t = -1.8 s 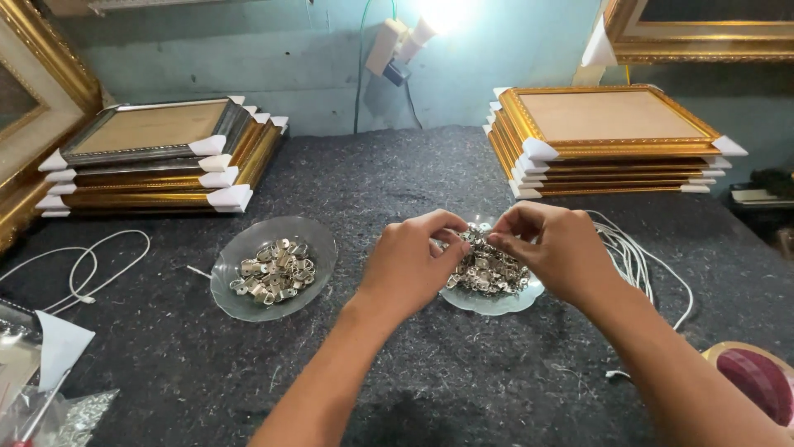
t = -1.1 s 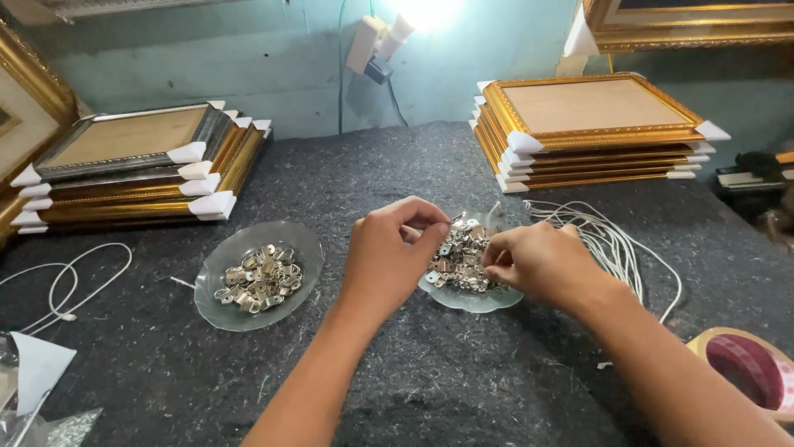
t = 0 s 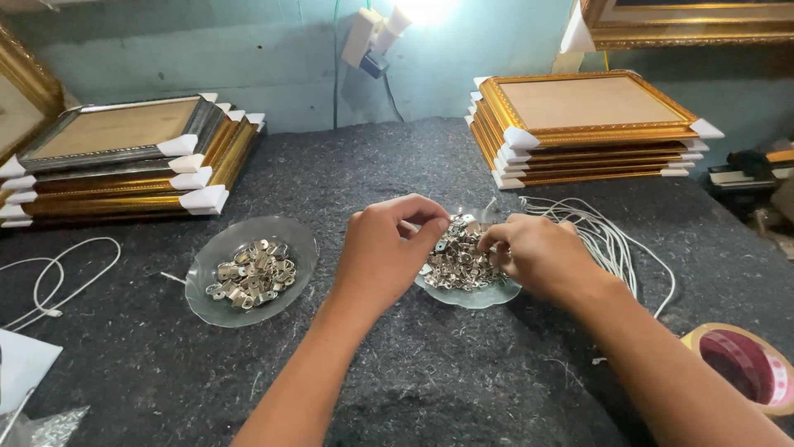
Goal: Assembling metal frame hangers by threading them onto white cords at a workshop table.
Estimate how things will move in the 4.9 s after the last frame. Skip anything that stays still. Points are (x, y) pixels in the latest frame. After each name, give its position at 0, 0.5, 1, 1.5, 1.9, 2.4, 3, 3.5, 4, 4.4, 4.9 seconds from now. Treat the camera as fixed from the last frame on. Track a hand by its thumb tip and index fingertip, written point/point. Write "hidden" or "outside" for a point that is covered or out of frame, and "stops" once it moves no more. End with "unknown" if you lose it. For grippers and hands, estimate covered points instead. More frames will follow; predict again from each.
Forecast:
small metal hanger plate: hidden hidden (451, 220) (458, 211) (462, 203) (471, 208) (476, 198) (467, 201) (480, 179) (473, 178) (481, 186)
small metal D-ring: hidden (476, 250) (479, 232) (480, 211) (470, 205) (475, 213) (471, 211) (475, 205) (488, 194) hidden hidden
left hand: (440, 226)/(449, 218) (439, 225)/(447, 218) (439, 224)/(449, 217) (441, 220)/(449, 213) (446, 207)/(446, 207) (456, 210)/(455, 220) (464, 209)/(458, 208) (460, 202)/(454, 196) (486, 203)/(473, 181) (463, 191)/(466, 191) (463, 197)/(470, 200)
right hand: (493, 256)/(483, 256) (481, 253)/(480, 255) (486, 229)/(480, 239) (486, 199)/(482, 208) (483, 200)/(466, 216) (487, 217)/(480, 228) (488, 196)/(490, 182) (488, 202)/(481, 189) (497, 191)/(510, 185) (476, 215)/(482, 162) (474, 221)/(481, 186)

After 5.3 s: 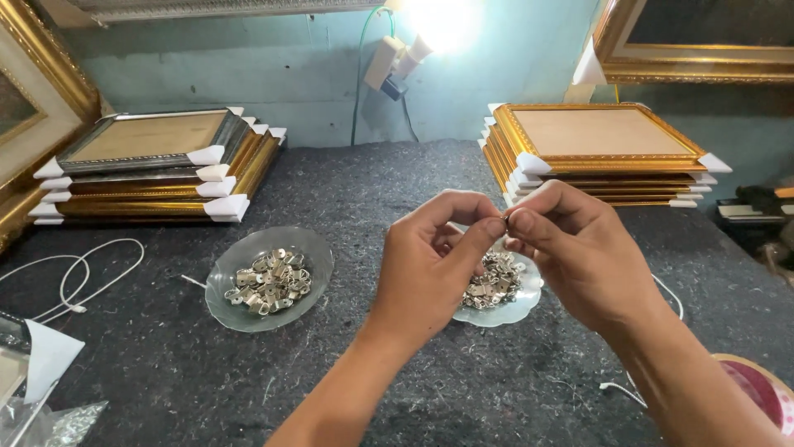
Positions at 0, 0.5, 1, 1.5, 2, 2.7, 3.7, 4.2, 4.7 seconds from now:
small metal hanger plate: (506, 217) (499, 211) (498, 216) (498, 211) (499, 220) (502, 222) (491, 211) (486, 206) (482, 216)
left hand: (498, 224)/(499, 224) (489, 212)/(483, 215) (487, 219)/(493, 214) (485, 214)/(486, 207) (493, 218)/(500, 209) (496, 233)/(498, 236) (491, 231)/(502, 222) (481, 214)/(481, 222) (477, 224)/(465, 217)
right hand: (517, 217)/(524, 222) (519, 206)/(503, 210) (510, 210)/(496, 216) (513, 199)/(502, 217) (510, 209)/(489, 240) (507, 211)/(517, 247) (495, 221)/(494, 237) (485, 224)/(477, 211) (479, 232)/(486, 207)

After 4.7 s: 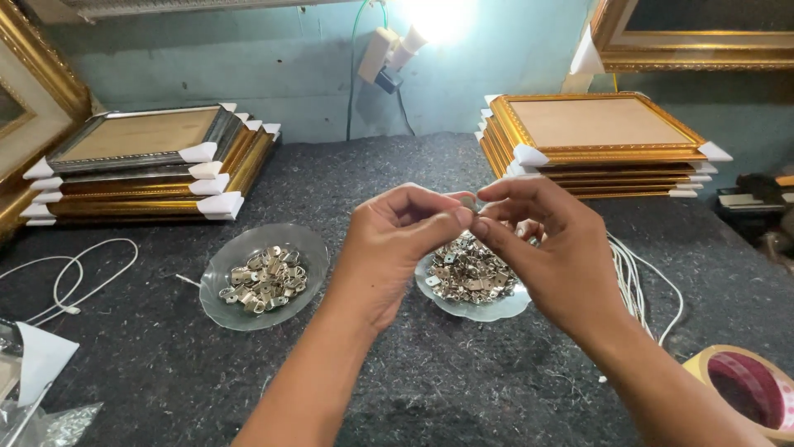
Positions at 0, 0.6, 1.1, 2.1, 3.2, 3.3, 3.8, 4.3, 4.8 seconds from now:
small metal hanger plate: (475, 211) (478, 210) (494, 210) (494, 209) (491, 219) (490, 219) (485, 211) (488, 214) (500, 228)
left hand: (469, 219)/(457, 212) (475, 218)/(450, 204) (491, 220)/(468, 210) (492, 218)/(458, 212) (481, 216)/(490, 217) (480, 217)/(489, 218) (471, 211)/(481, 213) (477, 218)/(467, 239) (491, 218)/(484, 247)
right hand: (472, 227)/(480, 201) (480, 224)/(481, 220) (505, 211)/(524, 221) (504, 214)/(561, 217) (494, 231)/(511, 239) (493, 228)/(513, 239) (489, 224)/(499, 228) (490, 228)/(503, 252) (503, 238)/(506, 272)

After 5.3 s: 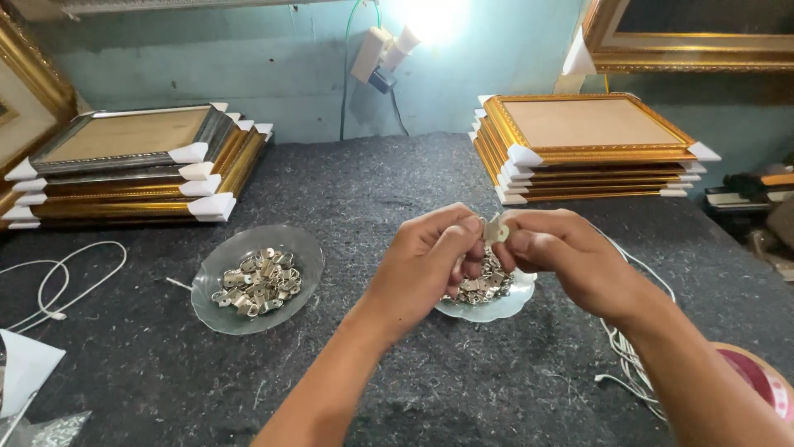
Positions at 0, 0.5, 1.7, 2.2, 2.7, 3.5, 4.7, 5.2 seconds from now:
small metal hanger plate: (496, 231) (414, 226) hidden hidden hidden hidden hidden hidden
small metal D-ring: (483, 230) (406, 228) hidden hidden hidden hidden hidden hidden
left hand: (474, 226)/(479, 258) (404, 218)/(391, 254) (443, 236)/(435, 233) (453, 263)/(451, 246) (465, 270)/(466, 254) (449, 255)/(445, 243) (432, 245)/(426, 243) (433, 246)/(427, 243)
right hand: (507, 234)/(505, 269) (492, 241)/(504, 280) (485, 267)/(487, 264) (479, 274)/(483, 257) (465, 262)/(470, 265) (491, 273)/(489, 270) (507, 260)/(496, 248) (503, 251)/(498, 242)

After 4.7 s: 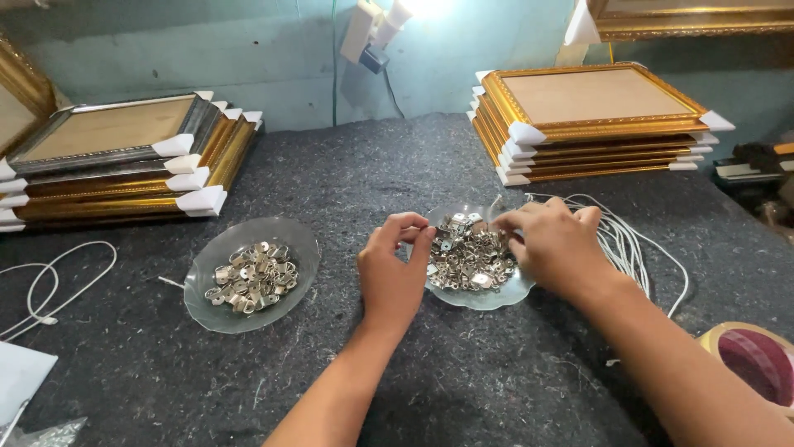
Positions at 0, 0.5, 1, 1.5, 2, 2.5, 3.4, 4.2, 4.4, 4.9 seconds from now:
small metal hanger plate: (435, 228) (439, 228) (440, 229) (445, 213) (461, 218) (465, 218) (470, 205) (478, 194) (484, 198) (492, 199)
left hand: (432, 232)/(426, 230) (434, 233)/(428, 230) (434, 232)/(429, 230) (430, 212)/(428, 210) (448, 210)/(447, 206) (449, 209)/(450, 208) (448, 192)/(442, 199) (475, 202)/(458, 184) (478, 204)/(456, 191) (483, 207)/(429, 208)
right hand: (512, 244)/(501, 232) (507, 235)/(502, 226) (488, 253)/(490, 248) (476, 214)/(473, 218) (477, 215)/(471, 226) (472, 219)/(473, 231) (466, 225)/(473, 172) (476, 218)/(484, 187) (483, 216)/(470, 184) (504, 195)/(497, 189)

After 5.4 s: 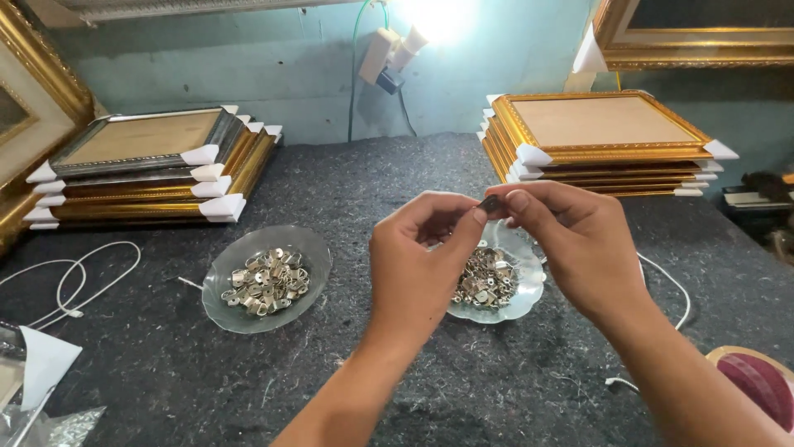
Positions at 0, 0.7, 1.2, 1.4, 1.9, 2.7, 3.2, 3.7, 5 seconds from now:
small metal hanger plate: (490, 205) (486, 217) (480, 222) (473, 218) (491, 211) (493, 211) (491, 213) (257, 207) hidden
left hand: (478, 214)/(482, 212) (477, 219)/(484, 224) (471, 220)/(479, 228) (462, 217)/(471, 228) (486, 214)/(483, 226) (484, 216)/(485, 214) (483, 221)/(483, 212) (248, 212)/(252, 219) (478, 278)/(476, 241)
right hand: (509, 197)/(491, 195) (496, 224)/(503, 228) (491, 230)/(488, 232) (481, 231)/(479, 229) (502, 207)/(493, 218) (499, 201)/(507, 226) (526, 194)/(513, 205) (535, 216)/(511, 226) (498, 267)/(494, 255)

